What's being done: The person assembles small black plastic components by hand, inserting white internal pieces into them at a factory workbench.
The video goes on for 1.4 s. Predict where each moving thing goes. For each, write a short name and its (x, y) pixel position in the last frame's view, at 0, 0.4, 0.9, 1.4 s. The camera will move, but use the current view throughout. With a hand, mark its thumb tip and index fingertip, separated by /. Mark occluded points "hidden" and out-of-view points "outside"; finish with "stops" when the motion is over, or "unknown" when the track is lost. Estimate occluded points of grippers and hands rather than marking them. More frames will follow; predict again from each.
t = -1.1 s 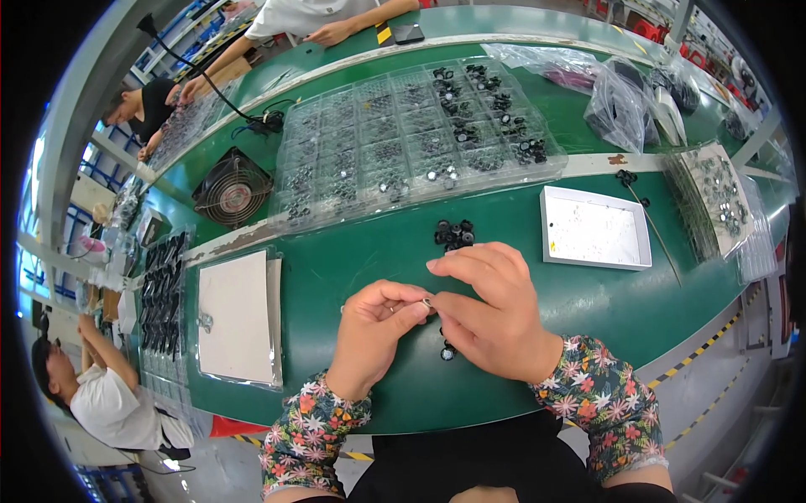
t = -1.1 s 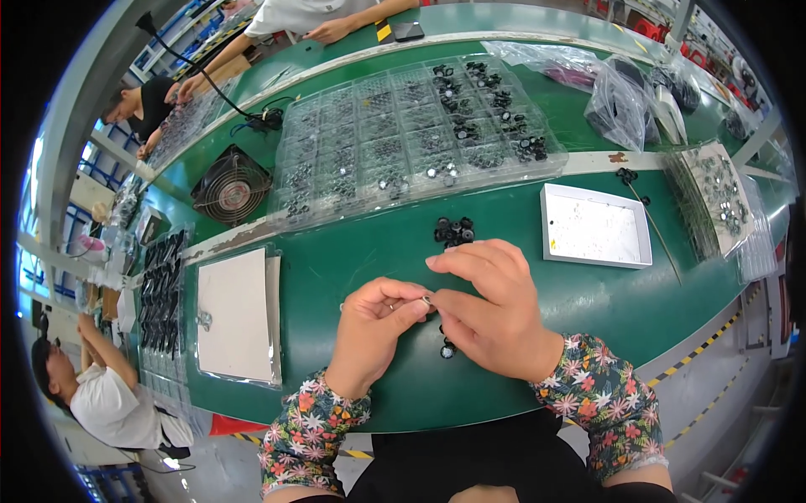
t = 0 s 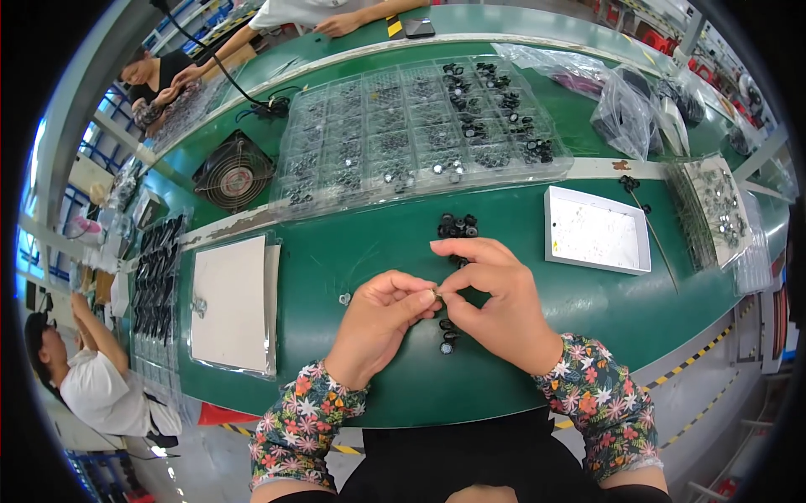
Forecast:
tiny whitish piece: (438, 292) (461, 265) hidden hidden
left hand: (429, 295)/(432, 287) (427, 296)/(437, 281) (413, 283)/(434, 278) (436, 301)/(445, 286)
right hand: (454, 295)/(458, 294) (483, 267)/(483, 260) (545, 223)/(549, 216) (453, 295)/(451, 287)

